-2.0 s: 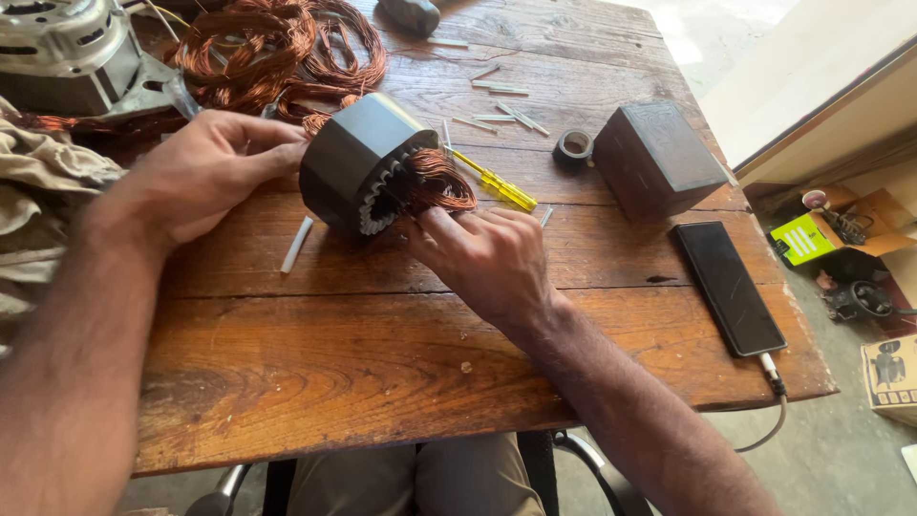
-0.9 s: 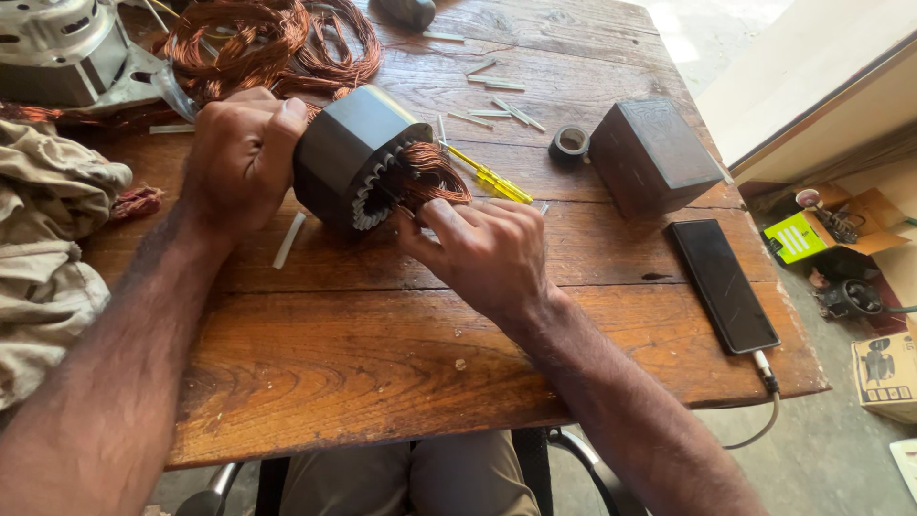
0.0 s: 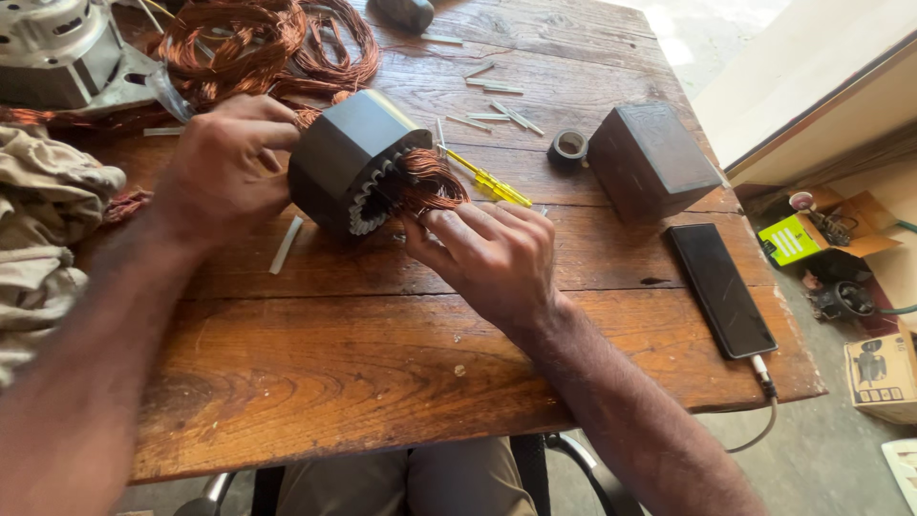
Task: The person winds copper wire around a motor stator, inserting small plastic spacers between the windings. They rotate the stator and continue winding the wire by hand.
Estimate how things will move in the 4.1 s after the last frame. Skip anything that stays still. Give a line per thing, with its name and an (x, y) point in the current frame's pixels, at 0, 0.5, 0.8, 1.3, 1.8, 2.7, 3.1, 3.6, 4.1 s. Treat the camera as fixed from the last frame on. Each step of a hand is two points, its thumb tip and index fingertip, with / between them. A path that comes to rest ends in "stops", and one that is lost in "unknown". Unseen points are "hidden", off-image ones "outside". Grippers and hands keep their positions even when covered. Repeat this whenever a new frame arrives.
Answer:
left hand: (323, 167)/(311, 153) (328, 140)/(324, 87) (327, 147)/(336, 90) (305, 111)/(332, 95) (326, 118)/(334, 94) (339, 169)/(326, 176) (338, 173)/(322, 176) (337, 172)/(318, 171) (343, 186)/(338, 182)
right hand: (403, 226)/(429, 229) (406, 225)/(430, 226) (412, 213)/(449, 199) (420, 194)/(421, 125) (426, 187)/(432, 132) (407, 221)/(431, 126) (406, 218)/(432, 127) (414, 213)/(440, 120) (449, 203)/(459, 227)

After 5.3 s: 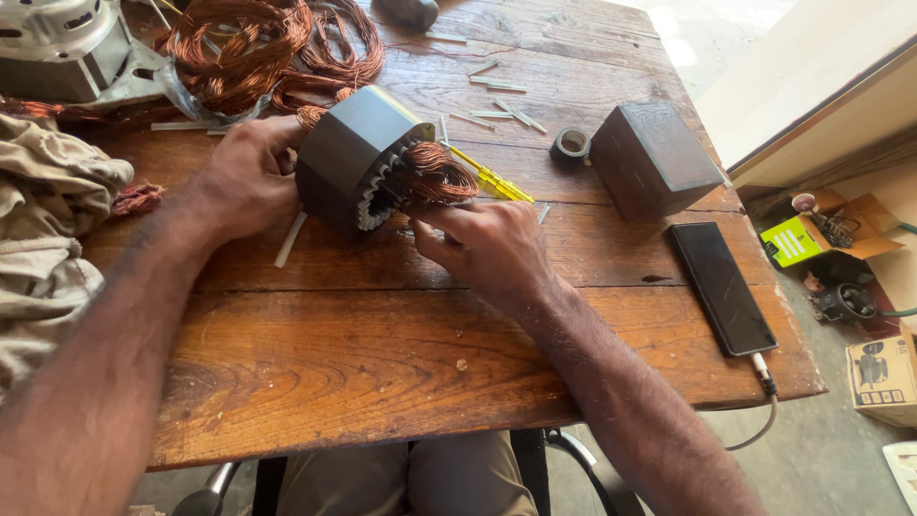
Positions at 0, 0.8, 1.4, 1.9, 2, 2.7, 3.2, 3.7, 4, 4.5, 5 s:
left hand: (322, 179)/(333, 151) (314, 181)/(297, 176) (322, 194)/(302, 184) (322, 169)/(310, 171) (315, 171)/(316, 171) (317, 176)/(328, 168) (335, 170)/(327, 182) (343, 175)/(330, 187) (346, 175)/(330, 191) (348, 167)/(335, 194) (342, 177)/(325, 183)
right hand: (417, 229)/(415, 214) (423, 213)/(419, 206) (420, 218)/(428, 210) (420, 215)/(422, 209) (414, 218)/(422, 216) (412, 226)/(389, 187) (414, 231)/(390, 190) (406, 226)/(394, 190) (403, 222)/(397, 191) (412, 224)/(401, 193) (411, 222)/(396, 201)

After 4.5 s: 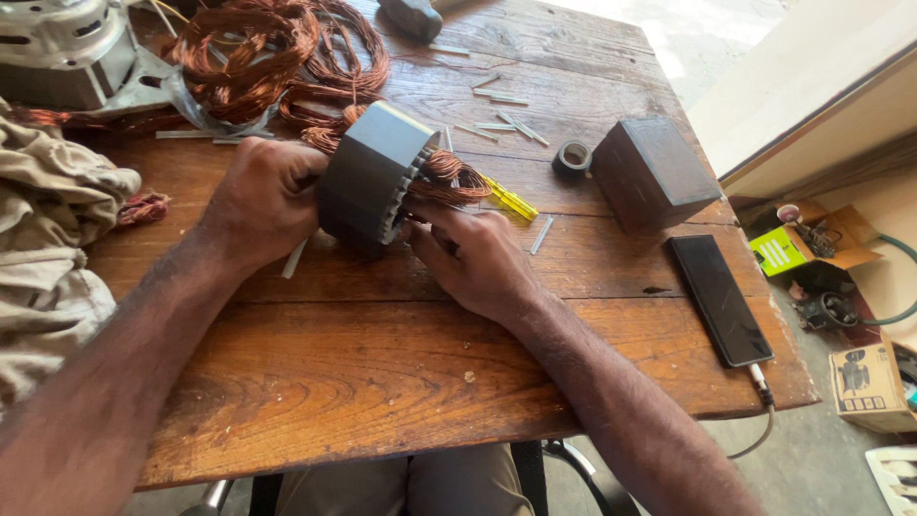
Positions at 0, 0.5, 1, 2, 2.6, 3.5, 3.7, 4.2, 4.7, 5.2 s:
left hand: (350, 176)/(337, 203) (344, 185)/(326, 191) (335, 186)/(316, 191) (338, 166)/(312, 184) (328, 195)/(310, 191) (334, 179)/(308, 172) (340, 178)/(315, 169) (359, 182)/(299, 190) (341, 141)/(305, 148) (360, 154)/(385, 113)
right hand: (414, 233)/(404, 202) (414, 231)/(398, 210) (410, 235)/(415, 219) (415, 227)/(438, 232) (417, 236)/(425, 221) (418, 235)/(444, 230) (426, 218)/(459, 225) (443, 224)/(462, 225) (439, 214)/(456, 215) (438, 206)/(482, 135)

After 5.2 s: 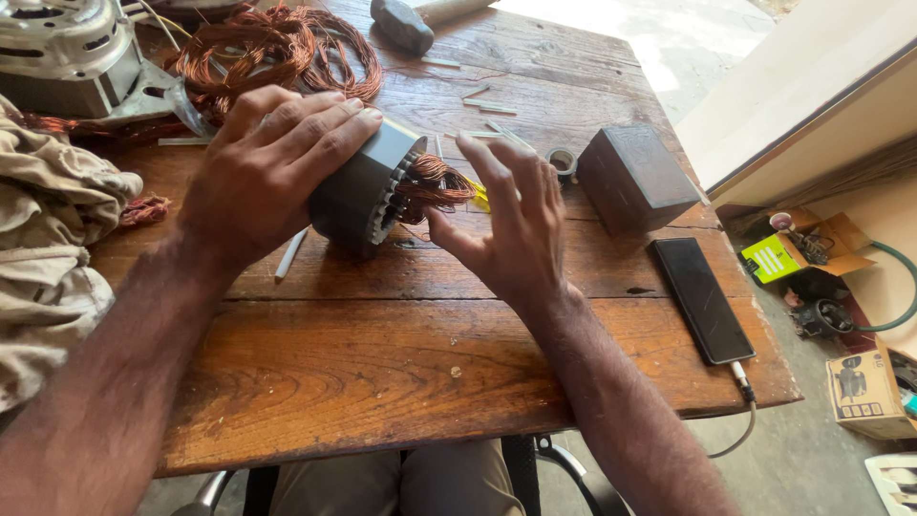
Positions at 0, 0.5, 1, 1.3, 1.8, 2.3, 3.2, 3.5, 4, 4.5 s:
left hand: (354, 161)/(377, 122) (358, 166)/(377, 120) (360, 159)/(376, 119) (346, 163)/(312, 97) (334, 179)/(318, 190) (327, 189)/(318, 186) (327, 185)/(319, 185) (324, 207)/(321, 185) (325, 191)/(322, 183) (320, 189)/(306, 197)
right hand: (429, 211)/(470, 142) (426, 198)/(425, 147) (423, 190)/(421, 153) (421, 205)/(436, 148) (445, 193)/(453, 164) (439, 193)/(448, 168) (441, 194)/(452, 170) (434, 225)/(453, 239) (407, 246)/(400, 229) (406, 235)/(417, 230)

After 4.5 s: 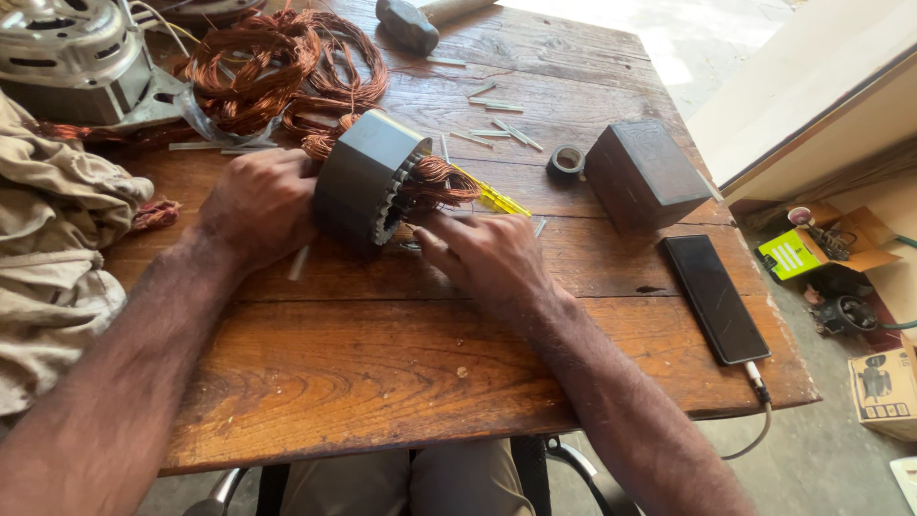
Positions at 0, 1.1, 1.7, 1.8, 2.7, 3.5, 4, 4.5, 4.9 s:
white plastic spacer strip: (301, 258) (344, 258) hidden hidden hidden (358, 239) (377, 229) (422, 217) (428, 220)
left hand: (328, 190)/(314, 198) (347, 268)/(328, 232) (320, 238)/(303, 230) (305, 215)/(302, 215) (277, 189)/(298, 180) (317, 235)/(324, 230) (311, 201)/(316, 212) (313, 165)/(328, 173) (336, 185)/(349, 173)
right hand: (413, 235)/(424, 230) (423, 234)/(425, 220) (424, 237)/(426, 224) (422, 237)/(429, 228) (421, 241)/(416, 227) (382, 268)/(377, 238) (404, 255)/(400, 232) (440, 229)/(440, 224) (443, 233)/(444, 225)

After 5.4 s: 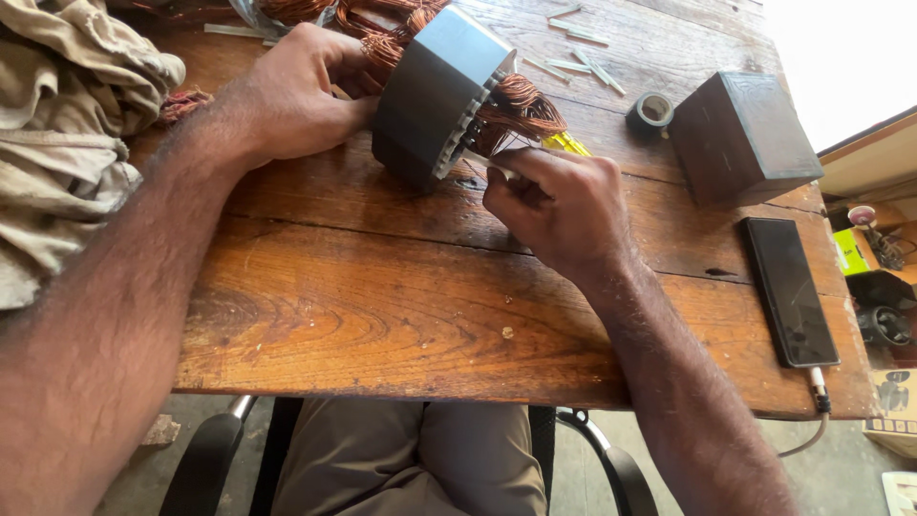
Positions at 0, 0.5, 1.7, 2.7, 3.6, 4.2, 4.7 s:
motor stator with copper windings: (441, 97) (441, 97) (441, 97) (441, 98) (418, 103) (424, 104) (423, 109)
left hand: (396, 104)/(403, 86) (394, 103)/(400, 90) (403, 110)/(400, 90) (399, 110)/(401, 90) (401, 93)/(375, 94) (393, 100)/(374, 111) (394, 97)/(381, 108)
right hand: (491, 183)/(492, 167) (488, 179)/(494, 168) (491, 161)/(489, 146) (481, 170)/(476, 153) (581, 128)/(585, 120) (490, 168)/(498, 179) (480, 170)/(483, 183)

